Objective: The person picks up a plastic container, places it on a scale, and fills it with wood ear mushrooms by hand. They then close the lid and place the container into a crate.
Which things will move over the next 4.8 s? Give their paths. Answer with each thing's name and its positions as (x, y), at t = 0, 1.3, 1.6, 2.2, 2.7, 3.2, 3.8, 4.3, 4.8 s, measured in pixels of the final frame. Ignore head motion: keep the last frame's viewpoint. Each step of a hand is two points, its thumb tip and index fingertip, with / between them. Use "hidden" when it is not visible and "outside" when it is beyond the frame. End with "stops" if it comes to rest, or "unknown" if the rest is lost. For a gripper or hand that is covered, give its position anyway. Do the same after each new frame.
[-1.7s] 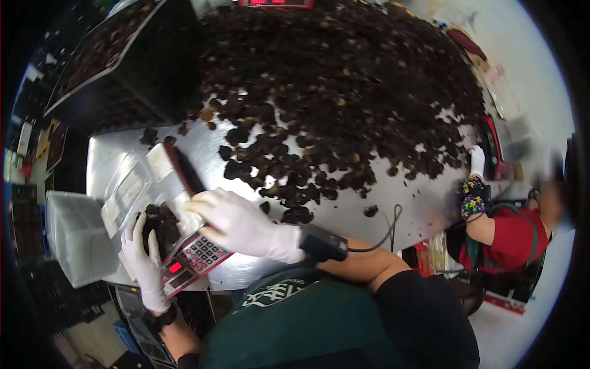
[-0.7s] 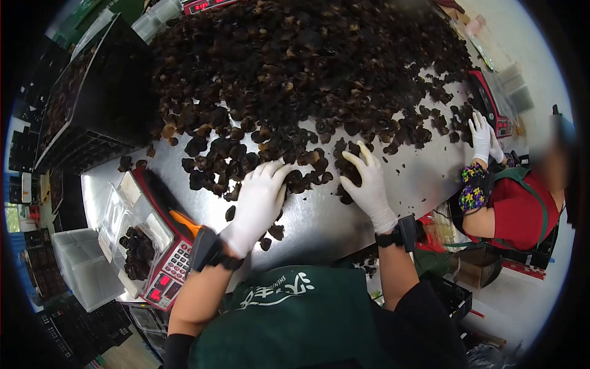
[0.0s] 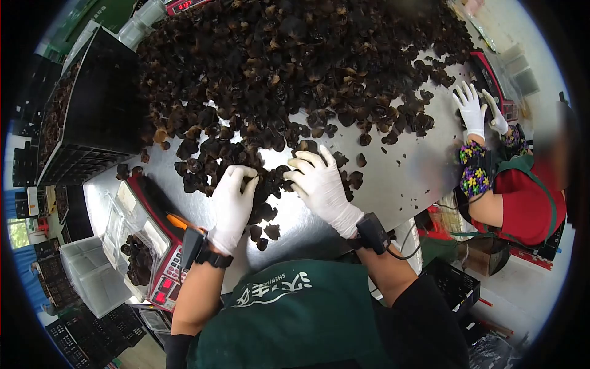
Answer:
handful of wood ear mushrooms: hidden (343, 187) (311, 192) (308, 201) (269, 219) (276, 205) (278, 216) (245, 230) (215, 253)
left hand: (255, 180)/(253, 176) (298, 181)/(299, 175) (300, 203)/(302, 197) (298, 211)/(299, 207) (281, 222)/(281, 215) (298, 206)/(294, 197) (294, 220)/(289, 213) (261, 234)/(264, 220) (224, 252)/(224, 234)
right hand: (294, 186)/(288, 172) (344, 194)/(345, 176) (314, 193)/(311, 183) (310, 203)/(309, 197) (344, 180)/(341, 172) (316, 196)/(317, 179) (305, 221)/(302, 206) (333, 204)/(335, 179) (295, 185)/(288, 173)

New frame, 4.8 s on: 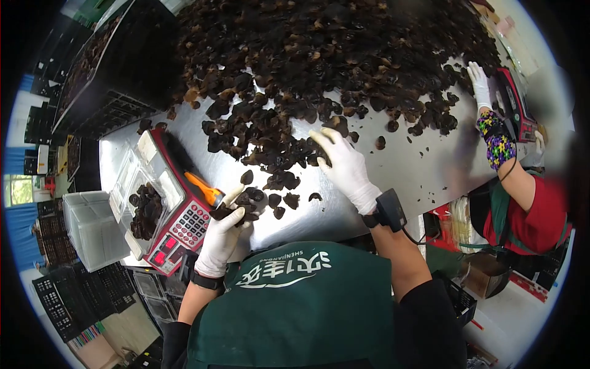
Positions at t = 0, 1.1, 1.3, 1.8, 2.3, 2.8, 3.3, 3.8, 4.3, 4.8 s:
handful of wood ear mushrooms: (230, 211) (268, 180) (364, 221) hidden hidden hidden hidden hidden hidden hidden
handful of wood ear mushrooms: hidden (302, 210) (324, 199) (375, 171) (365, 103) (355, 105) (154, 160) (131, 167) (129, 206) hidden
handful of wood ear mushrooms: hidden hidden hidden hidden (288, 169) (241, 227) (111, 242) (135, 198) (104, 225) hidden
left hand: (241, 210)/(244, 193) (292, 186)/(290, 169) (381, 223)/(392, 201) (333, 130)/(342, 124) (302, 169)/(308, 157) (253, 226)/(257, 214) (113, 234)/(107, 229) (138, 203)/(131, 199) (102, 227)/(105, 222) (202, 234)/(192, 214)
right hand: (323, 155)/(318, 142) (293, 212)/(288, 203) (312, 206)/(313, 194) (365, 166)/(368, 163) (356, 105)/(366, 93) (347, 103)/(355, 91) (153, 171)/(148, 152) (125, 178)/(127, 161) (128, 214)/(120, 194) (193, 220)/(185, 207)

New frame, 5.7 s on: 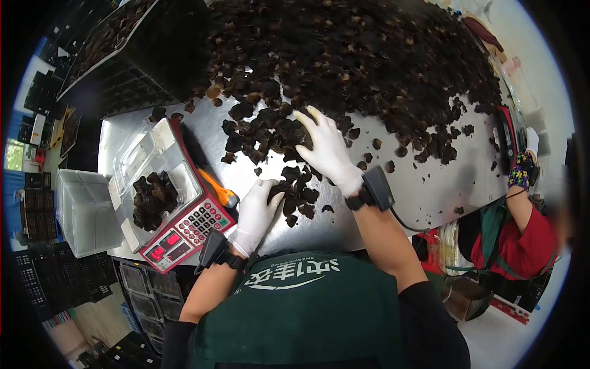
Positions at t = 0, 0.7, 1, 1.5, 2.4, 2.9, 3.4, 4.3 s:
handful of wood ear mushrooms: (277, 191) (276, 194) (284, 201) (321, 209) (336, 186) (344, 173) (303, 186) (351, 200)
handful of wood ear mushrooms: hidden hidden hidden hidden (253, 179) (287, 176) (259, 189) (277, 192)
left hand: (280, 195)/(276, 184) (269, 192)/(285, 183) (278, 204)/(296, 209) (306, 202)/(306, 208) (252, 166)/(259, 164) (282, 181)/(286, 170) (251, 185)/(268, 180) (279, 191)/(291, 186)
right hand: (301, 149)/(299, 118) (301, 195)/(294, 168) (296, 204)/(285, 190) (329, 208)/(315, 201) (306, 174)/(300, 163) (344, 159)/(330, 157) (291, 194)/(287, 184) (337, 201)/(341, 199)

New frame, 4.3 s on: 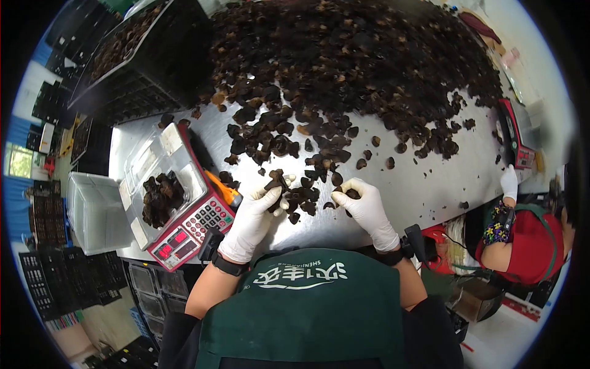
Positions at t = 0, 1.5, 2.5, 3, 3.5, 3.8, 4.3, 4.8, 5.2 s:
handful of wood ear mushrooms: (349, 195) (431, 265) (411, 211) (368, 185) (318, 216) (323, 215) (335, 175) (306, 174) (302, 169)
handful of wood ear mushrooms: hidden hidden (316, 126) (324, 148) (196, 180) (139, 197) (116, 195) (124, 247) (196, 257)
left hand: (278, 185)/(289, 181) (396, 243)/(420, 221) (316, 129)/(322, 119) (316, 148)/(324, 139) (210, 219)/(211, 211) (134, 200)/(131, 188) (112, 198)/(115, 188) (121, 243)/(121, 232) (203, 252)/(203, 243)
right hand: (335, 196)/(340, 194) (429, 257)/(431, 248) (410, 202)/(404, 198) (364, 187)/(360, 181) (312, 221)/(310, 218) (315, 219)/(312, 218) (326, 179)/(330, 174) (300, 177)/(303, 170) (300, 173)/(299, 162)

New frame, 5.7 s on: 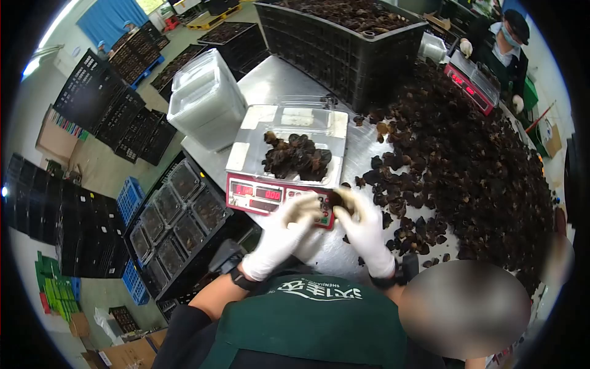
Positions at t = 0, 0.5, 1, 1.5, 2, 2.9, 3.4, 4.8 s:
clear plastic clamshell container: (298, 146) (303, 148) (298, 145) (298, 145) (295, 145) (288, 152) (292, 155) (192, 214)
handful of wood ear mushrooms: (339, 201) (333, 154) hidden hidden hidden hidden hidden hidden
handful of wood ear mushrooms: hidden hidden (411, 201) (404, 208) (405, 217) hidden hidden hidden
left hand: (308, 217)/(313, 197) (286, 154)/(287, 136) (230, 126)/(226, 109) (248, 118)/(250, 108) (268, 113)/(265, 97) (251, 157)/(258, 141) (263, 175)/(258, 148) (211, 237)/(213, 229)
right hand: (335, 209)/(338, 189) (343, 166)/(347, 149) (408, 205)/(411, 205) (400, 209)/(401, 211) (409, 218)/(407, 203) (328, 164)/(321, 155) (328, 171)/(327, 183) (326, 222)/(318, 228)

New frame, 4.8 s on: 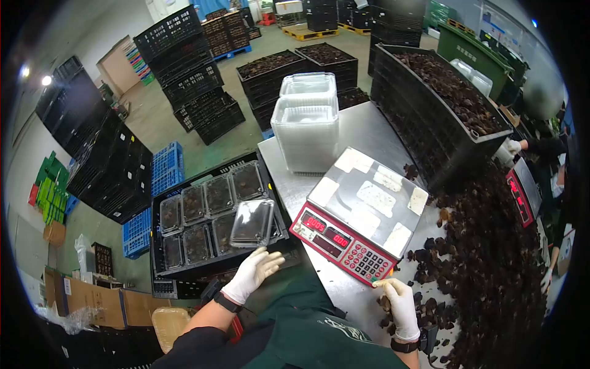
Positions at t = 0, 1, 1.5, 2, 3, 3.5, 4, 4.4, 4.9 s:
clear plastic clamshell container: hidden (324, 95) (374, 134) (392, 200) stops
handful of wood ear mushrooms: hidden hidden hidden hidden hidden (446, 311) (458, 323) (459, 339) (453, 341)
left hand: (263, 253)/(266, 245) (309, 116)/(306, 115) (365, 158)/(370, 149) (386, 285)/(406, 283) (385, 327)/(398, 330) (389, 310)/(404, 312) (363, 228)/(373, 218) (392, 257)/(407, 250) (436, 337)/(441, 334)
right hand: (385, 285)/(375, 287) (440, 359)/(430, 353) (416, 354)/(423, 349) (432, 361)/(429, 355) outside (443, 317)/(448, 312) (458, 318)/(460, 313) (461, 332)/(462, 328) (456, 332)/(457, 331)

